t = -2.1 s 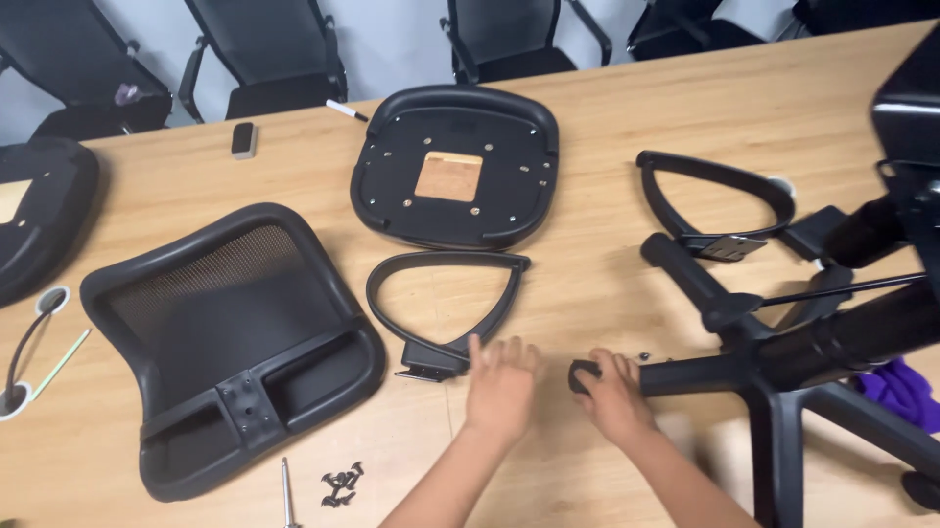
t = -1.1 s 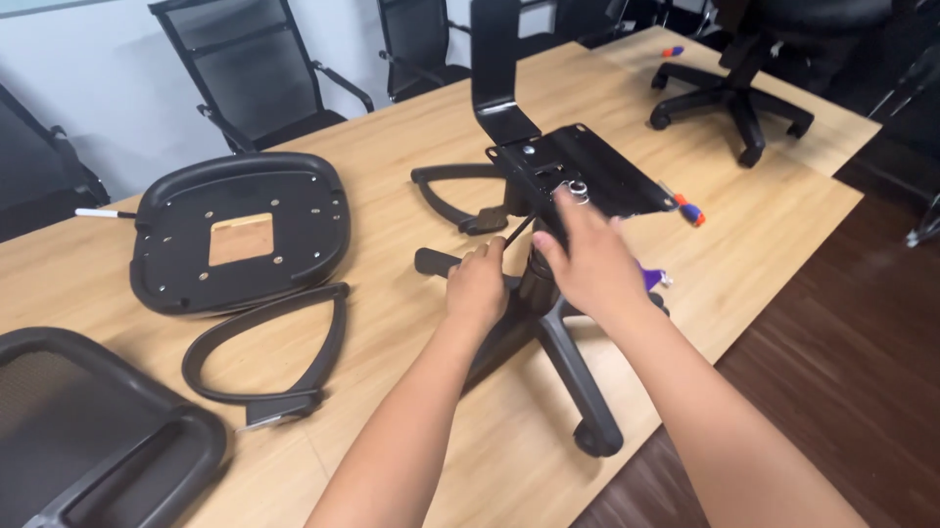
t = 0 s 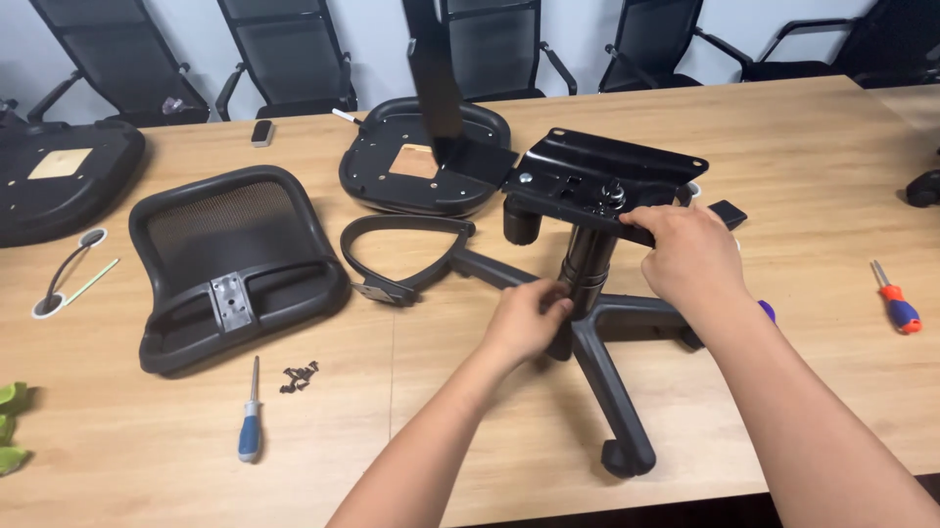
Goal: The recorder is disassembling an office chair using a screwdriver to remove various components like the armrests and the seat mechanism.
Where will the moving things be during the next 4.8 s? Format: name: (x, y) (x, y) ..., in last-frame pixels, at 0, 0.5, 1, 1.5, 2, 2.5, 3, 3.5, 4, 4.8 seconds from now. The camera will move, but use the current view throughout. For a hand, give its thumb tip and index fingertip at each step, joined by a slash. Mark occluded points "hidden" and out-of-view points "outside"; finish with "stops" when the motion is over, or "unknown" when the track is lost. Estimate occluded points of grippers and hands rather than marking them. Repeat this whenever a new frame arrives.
black office chair base with seat mechanism: (590, 264) (578, 272) (563, 261) stops
left hand: (565, 301)/(564, 282) (530, 251)/(498, 209) (542, 243)/(509, 213) (542, 244)/(531, 226) (541, 218)/(517, 201) (546, 209)/(531, 205) (536, 203)/(532, 196) (535, 210)/(519, 191) (538, 218)/(536, 207) (532, 238)/(533, 220)
right hand: (660, 249)/(622, 219) (524, 196)/(529, 181) (514, 196)/(534, 192) (514, 186)/(530, 189) (516, 187)/(534, 191) (513, 190)/(533, 192) stops

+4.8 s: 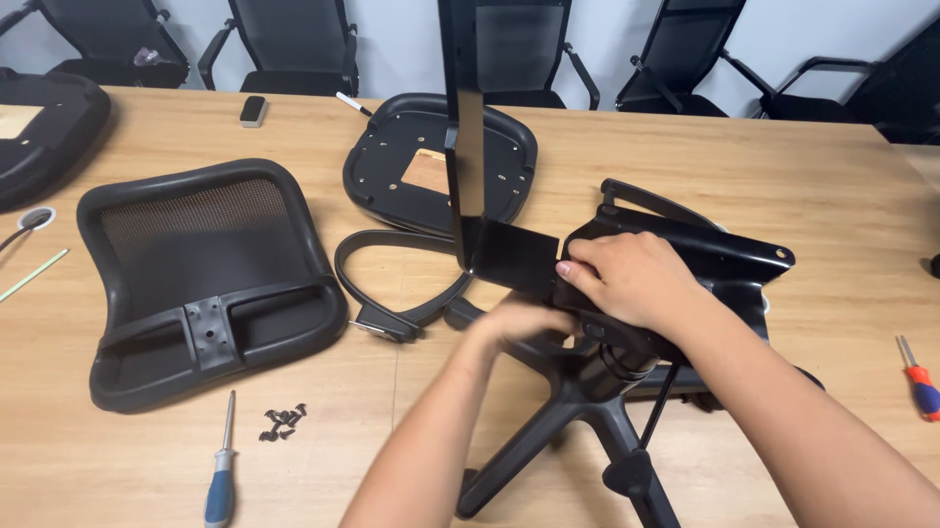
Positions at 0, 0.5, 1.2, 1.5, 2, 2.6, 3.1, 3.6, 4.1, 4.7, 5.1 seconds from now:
left hand: (573, 314)/(573, 289) (580, 301)/(547, 278) (567, 312)/(545, 274) (589, 336)/(564, 276) (551, 319)/(557, 291) (534, 280)/(567, 304) (568, 277)/(561, 269) (576, 293)/(566, 285) (588, 304)/(560, 279) (568, 341)/(554, 291) (527, 308)/(568, 286)

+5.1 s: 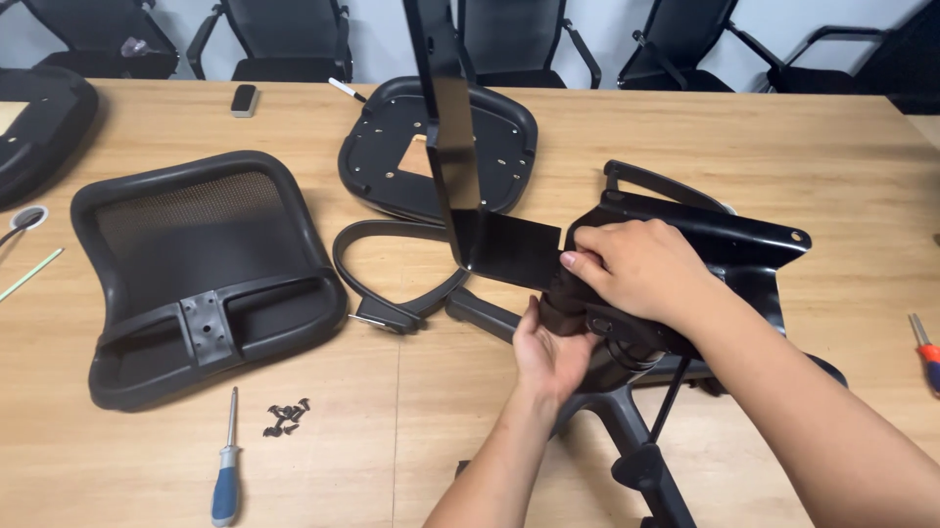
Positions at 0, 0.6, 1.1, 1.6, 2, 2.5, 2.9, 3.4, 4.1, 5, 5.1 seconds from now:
black office chair base with seat mechanism: (632, 345) (633, 349) (632, 342) (630, 345) (632, 353) (623, 348) (626, 348) (636, 355) (639, 362) stops
blue-handled screwdriver: (228, 462) (228, 462) (228, 462) (228, 462) (228, 462) (228, 462) (228, 462) (228, 462) (215, 466) (503, 374) (522, 378)
left hand: (530, 295)/(572, 271) (540, 288)/(576, 294) (538, 280)/(575, 299) (546, 318)/(550, 308) (524, 316)/(551, 317) (528, 310)/(554, 304) (526, 313)/(550, 303) (315, 392)/(315, 386) (268, 468)/(230, 454) (488, 375)/(472, 340) (505, 308)/(470, 263)
right hand: (566, 262)/(596, 264) (565, 266)/(595, 268) (567, 263)/(600, 266) (567, 264)/(597, 269) (568, 268)/(599, 270) (570, 260)/(606, 264) (568, 264)/(604, 265) (575, 264)/(615, 270) (315, 429)/(306, 389) (509, 347)/(506, 346) (540, 340)/(535, 337)

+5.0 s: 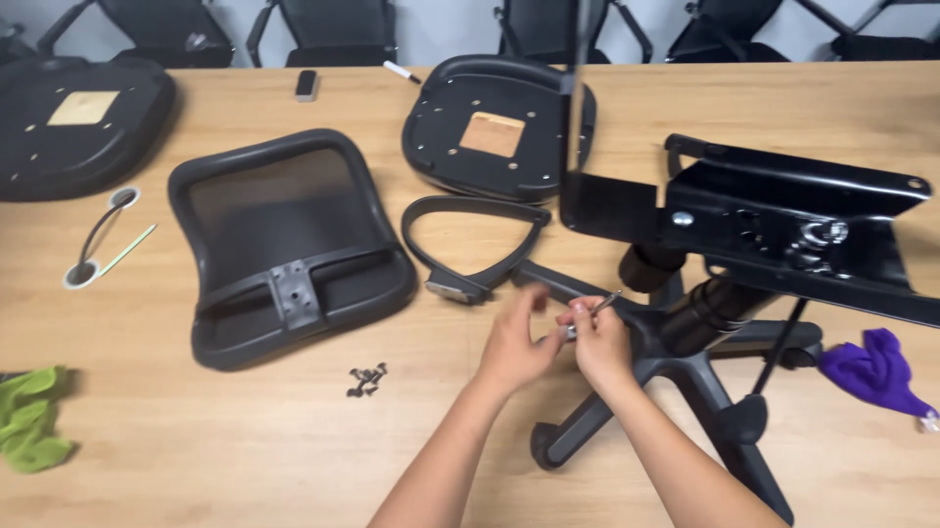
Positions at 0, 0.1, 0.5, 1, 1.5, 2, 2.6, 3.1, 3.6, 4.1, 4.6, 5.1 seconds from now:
black office chair base with seat mechanism: (712, 308) (712, 308) (741, 307) (797, 284) (855, 212) (806, 222) (862, 225) (758, 259) (651, 259) (633, 236) (634, 260) (626, 291)
blue-handled screwdriver: (577, 326) (598, 328) (648, 342) (708, 349) (792, 309) (922, 248) outside outside (744, 300) (695, 245) (689, 266) (689, 269)
left hand: (562, 327)/(546, 295) (586, 258)/(550, 217) (593, 173)/(590, 154) (701, 228)/(667, 140) outside outside outside (898, 3)/outside (674, 118)/(671, 117) (638, 141)/(614, 137) (646, 175)/(608, 155) (622, 221)/(612, 246)
right hand: (575, 306)/(571, 306) (607, 298)/(600, 296) (622, 276)/(646, 270) (647, 289)/(669, 255) (762, 229)/(741, 218) (851, 168)/(801, 170) (930, 120)/(856, 167) (799, 172)/(739, 221) (675, 211)/(646, 253) (655, 196)/(634, 232) (657, 217)/(642, 242) (686, 235)/(665, 238)

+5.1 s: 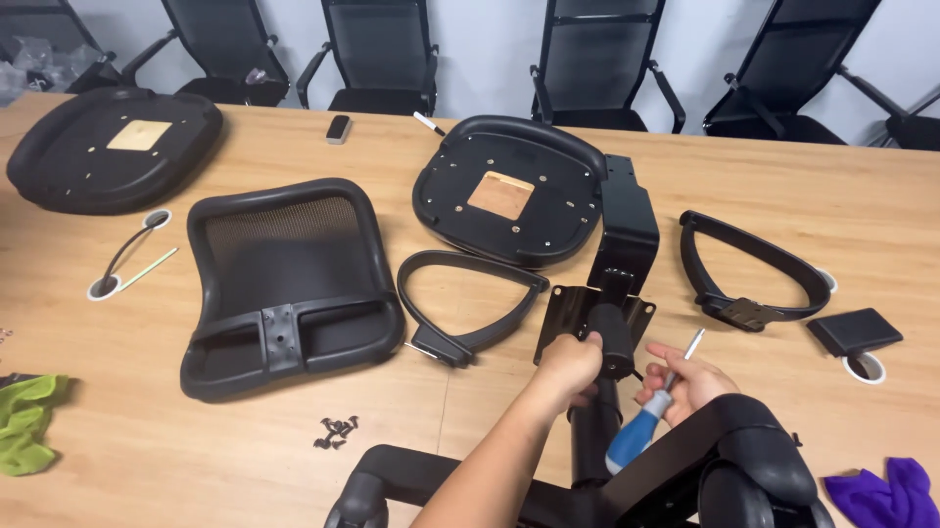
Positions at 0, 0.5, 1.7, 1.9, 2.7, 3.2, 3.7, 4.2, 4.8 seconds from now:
black office chair base with seat mechanism: (595, 411) (587, 424) (575, 426) (577, 436) (593, 440) (589, 439) (584, 431) (574, 429) (565, 438)
blue-handled screwdriver: (654, 408) (558, 406) (546, 429) (541, 426) stops
left hand: (596, 333)/(589, 354) (559, 414)/(553, 431) (548, 452)/(540, 424) (542, 448)/(538, 416) (534, 440)/(540, 400) (532, 449)/(542, 412) (530, 447)/(531, 404) (524, 450)/(530, 419) (531, 475)/(548, 433)
right hand: (671, 353)/(650, 350) (593, 384)/(580, 396) (590, 385)/(576, 383) (591, 383)/(576, 380) (597, 373)/(583, 377) (593, 375)/(583, 379) (615, 365)/(604, 373) (602, 370)/(606, 342) (604, 373)/(610, 334)

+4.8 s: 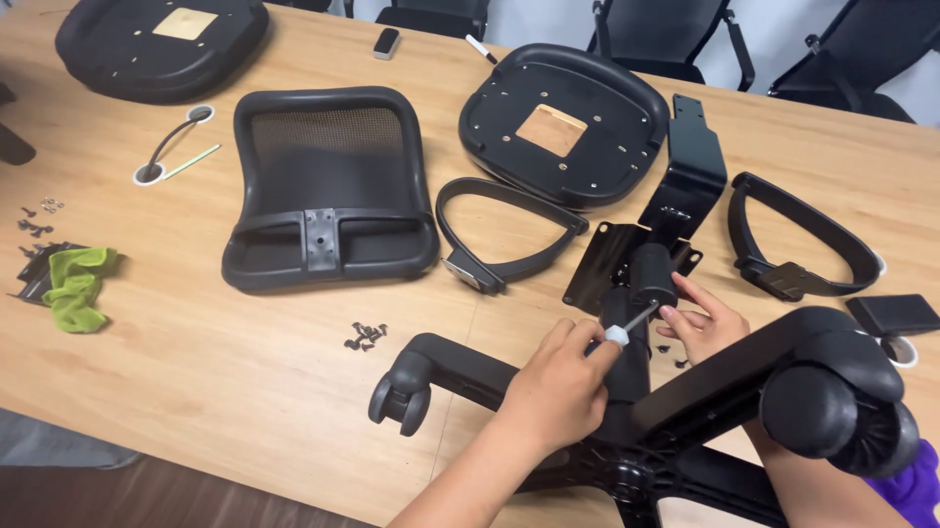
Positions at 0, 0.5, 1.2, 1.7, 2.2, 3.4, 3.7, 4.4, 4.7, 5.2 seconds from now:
black office chair base with seat mechanism: (627, 359) (629, 365) (626, 337) (634, 358) (627, 360) (624, 332) (624, 333) (623, 329) (622, 328) (615, 329)
blue-handled screwdriver: (615, 336) (616, 345) (631, 357) (622, 342) (605, 346) (623, 359) (641, 377) (639, 388) (638, 387) (629, 386)
left hand: (594, 384)/(618, 348) (594, 390)/(621, 364) (631, 399)/(632, 385) (628, 357)/(610, 341) (591, 335)/(579, 341) (641, 379)/(584, 347) (622, 370)/(612, 364) (648, 408)/(628, 383) (644, 406)/(629, 382) (646, 447)/(621, 387)
right hand: (666, 310)/(677, 274) (668, 315)/(674, 279) (673, 320)/(678, 281) (665, 320)/(675, 281) (672, 311)/(676, 281) (683, 304)/(653, 334) (681, 305)/(653, 334) (663, 328)/(637, 337) (662, 327)/(640, 329) (653, 327)/(631, 326)

